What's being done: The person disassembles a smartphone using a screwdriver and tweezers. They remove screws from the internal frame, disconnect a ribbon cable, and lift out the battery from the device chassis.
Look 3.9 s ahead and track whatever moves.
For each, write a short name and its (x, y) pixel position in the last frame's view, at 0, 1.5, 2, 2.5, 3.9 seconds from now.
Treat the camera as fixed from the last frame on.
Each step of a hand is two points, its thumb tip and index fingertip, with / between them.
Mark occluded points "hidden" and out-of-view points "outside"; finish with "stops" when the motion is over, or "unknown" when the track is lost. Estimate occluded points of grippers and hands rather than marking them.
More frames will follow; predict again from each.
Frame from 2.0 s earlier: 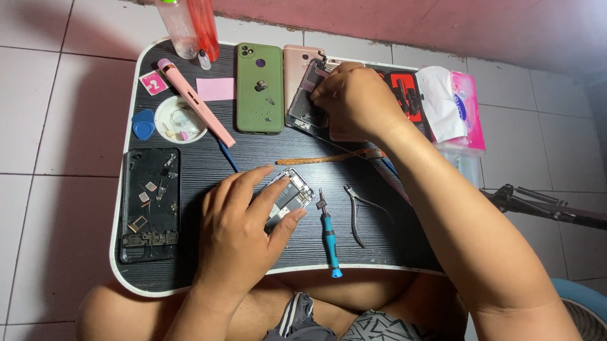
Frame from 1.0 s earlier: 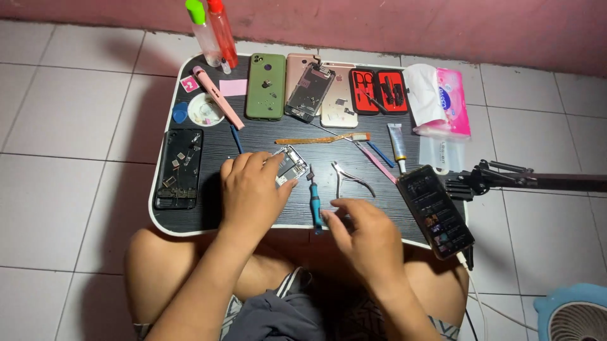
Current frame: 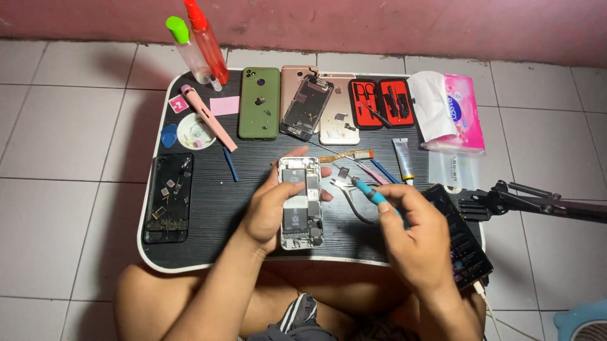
opened smartphone chassis with battery: (301, 203) (312, 211) (312, 211) (316, 212) (319, 214)
teal screwdriver: (376, 197) (346, 154) (341, 154) (339, 156) (345, 151)
left hand: (302, 183)/(307, 150) (306, 181)/(324, 165) stops
right hand: (384, 206)/(377, 194) (357, 162)/(383, 147) (349, 162)/(375, 145) (339, 166)/(363, 151) (346, 161)/(376, 137)

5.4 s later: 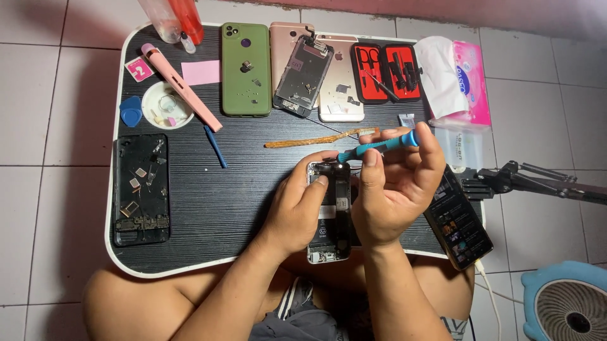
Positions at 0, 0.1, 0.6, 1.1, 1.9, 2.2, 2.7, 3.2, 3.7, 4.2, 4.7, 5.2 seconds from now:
opened smartphone chassis with battery: (328, 213) (328, 213) (330, 212) (305, 205) (300, 197) (292, 206) (292, 206) (292, 206) (292, 206) (292, 204) (283, 196) (274, 199)
teal screwdriver: (377, 148) (378, 148) (381, 148) (398, 139) (402, 146) (400, 150) (404, 165) (394, 182) (405, 187) (374, 209) (340, 200) (330, 190)
pink tweezers: hidden hidden hidden hidden hidden hidden (398, 164) (398, 164) (398, 164) (398, 164) (398, 164) (370, 156)
left hand: (319, 179)/(334, 151) (319, 179)/(335, 151) (319, 185)/(333, 157) (312, 177)/(303, 164) (328, 163)/(321, 145) (345, 163)/(341, 151) (289, 102)/(294, 99) (287, 77)/(285, 82) (282, 108)/(277, 96) (307, 220)/(278, 178) (300, 187)/(291, 163) (274, 179)/(280, 165)
right hand: (371, 155)/(422, 130) (374, 154)/(425, 129) (379, 152)/(431, 131) (420, 131)/(442, 123) (427, 140)/(444, 138) (421, 143)/(440, 140) (416, 162)/(452, 159) (396, 181)/(439, 181) (414, 188)/(456, 196) (367, 218)/(390, 234) (347, 205)/(356, 204) (373, 152)/(375, 149)

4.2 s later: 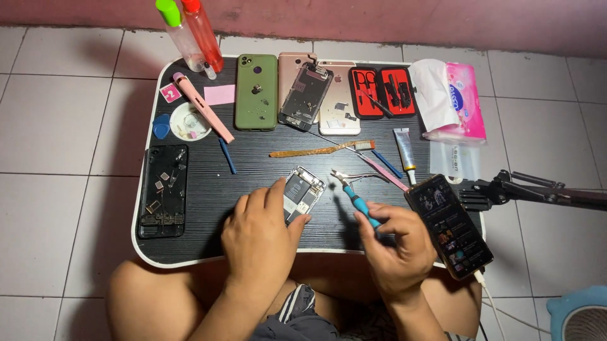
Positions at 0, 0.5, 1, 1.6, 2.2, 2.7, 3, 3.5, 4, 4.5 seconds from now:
opened smartphone chassis with battery: (293, 205) (283, 194) (275, 196) (285, 179) (276, 179) (276, 180) (279, 181) (279, 182) (282, 181) (287, 182)
teal screwdriver: (361, 206) (333, 198) (326, 189) stops
pink tweezers: (386, 173) (386, 173) (363, 162) (341, 205) (333, 208) (322, 205) (330, 203) (333, 201) (330, 159) (337, 152)
left hand: (307, 221)/(281, 180) (298, 187)/(292, 167) (275, 179)/(282, 168) (294, 177)/(294, 154) (285, 174)/(283, 150) (292, 175)/(283, 156) (291, 174)/(284, 155) (291, 174)/(285, 155) (308, 175)/(301, 152) (305, 182)/(304, 159)
right hand: (358, 216)/(377, 230) (341, 205)/(349, 204) (370, 160)/(372, 157) (336, 214)/(343, 174) (322, 201)/(326, 193) (312, 195)/(315, 194) (318, 194)/(321, 194) (323, 194)/(324, 192) (319, 158)/(321, 152) (323, 154)/(327, 153)

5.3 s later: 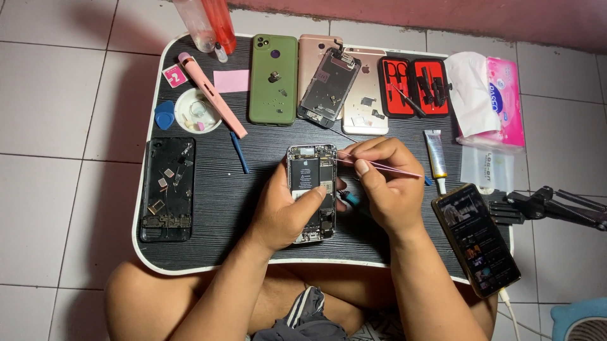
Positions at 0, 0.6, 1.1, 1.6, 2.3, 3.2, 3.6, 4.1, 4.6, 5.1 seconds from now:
pink tweezers: (379, 167) (396, 174) (381, 176) (381, 177) (381, 176) (375, 174) stops
left hand: (329, 191)/(330, 166) (324, 202)/(337, 172) (321, 191)/(321, 139) (322, 192)/(321, 138) (323, 192)/(322, 139) (321, 187)/(316, 135) (322, 186)/(316, 134) (321, 185)/(313, 132) stops
right hand: (358, 164)/(361, 160) (379, 168)/(376, 170) (360, 168)/(359, 167) (360, 169)/(360, 168) (359, 169)/(359, 168) (354, 169)/(354, 167) stops

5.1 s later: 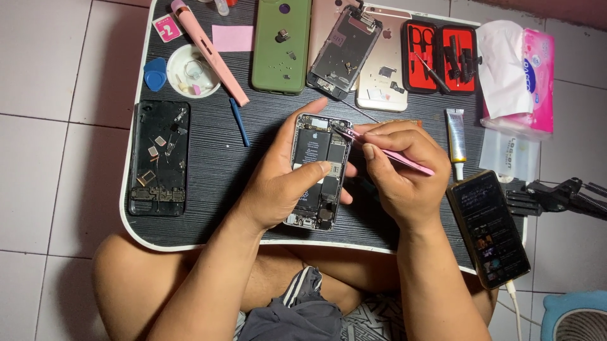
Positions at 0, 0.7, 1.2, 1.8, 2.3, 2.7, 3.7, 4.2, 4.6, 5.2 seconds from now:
opened smartphone chassis with battery: (318, 172) (318, 171) (316, 170) (317, 170) (319, 171) (320, 171) (306, 165) (292, 198) (313, 214) (312, 216)
pink tweezers: (390, 152) (387, 152) (383, 152) (387, 152) (384, 159) (386, 164) (440, 153) (439, 209) (428, 223) (458, 248)
left hand: (333, 163)/(324, 101) (329, 163)/(322, 101) (329, 161)/(319, 99) (330, 161)/(316, 97) (329, 164)/(318, 99) (331, 164)/(319, 102) (315, 153)/(308, 97) (309, 191)/(275, 134) (328, 199)/(278, 161) (344, 206)/(348, 209)
right hand: (368, 145)/(367, 143) (366, 144)/(365, 142) (361, 145)/(361, 141) (370, 144)/(367, 142) (365, 150)/(364, 148) (368, 155)/(363, 152) (437, 137)/(427, 141) (436, 186)/(413, 188) (416, 194)/(392, 199) (449, 219)/(420, 219)

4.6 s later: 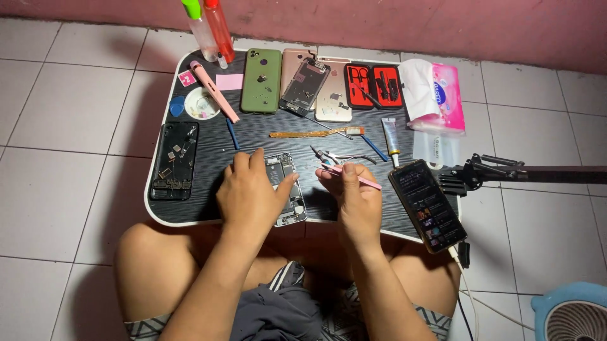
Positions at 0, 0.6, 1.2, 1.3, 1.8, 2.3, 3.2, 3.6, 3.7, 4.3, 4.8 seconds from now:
opened smartphone chassis with battery: (283, 189) (282, 190) (282, 190) (282, 190) (283, 186) (262, 185) (265, 181) (263, 182) (264, 180) (264, 181) (258, 179)
pink tweezers: (353, 176) (374, 190) (344, 189) (332, 195) (338, 153) (332, 151) (317, 144) stops
orange toothbrush: (317, 134) (317, 134) (317, 134) (317, 134) (317, 134) (309, 122) (294, 159) (310, 166) (315, 161) (310, 163) (307, 190)
left hand: (295, 180)/(259, 154) (293, 163)/(297, 167) (134, 179)/(150, 165) (221, 183)/(230, 190) (306, 197)/(271, 154) (281, 179)/(258, 144) (279, 172)/(278, 150) (280, 173)/(279, 148) (278, 172)/(279, 146) (279, 173)/(280, 148) (268, 168)/(272, 142)
right hand: (349, 163)/(336, 171) (373, 178)/(357, 184) (337, 191)/(333, 179) (328, 194)/(321, 184) (336, 155)/(335, 152) (314, 132)/(315, 125) (300, 167)/(294, 161) (314, 173)/(309, 167) (321, 168)/(314, 163) (316, 172)/(312, 166) (314, 198)/(309, 193)

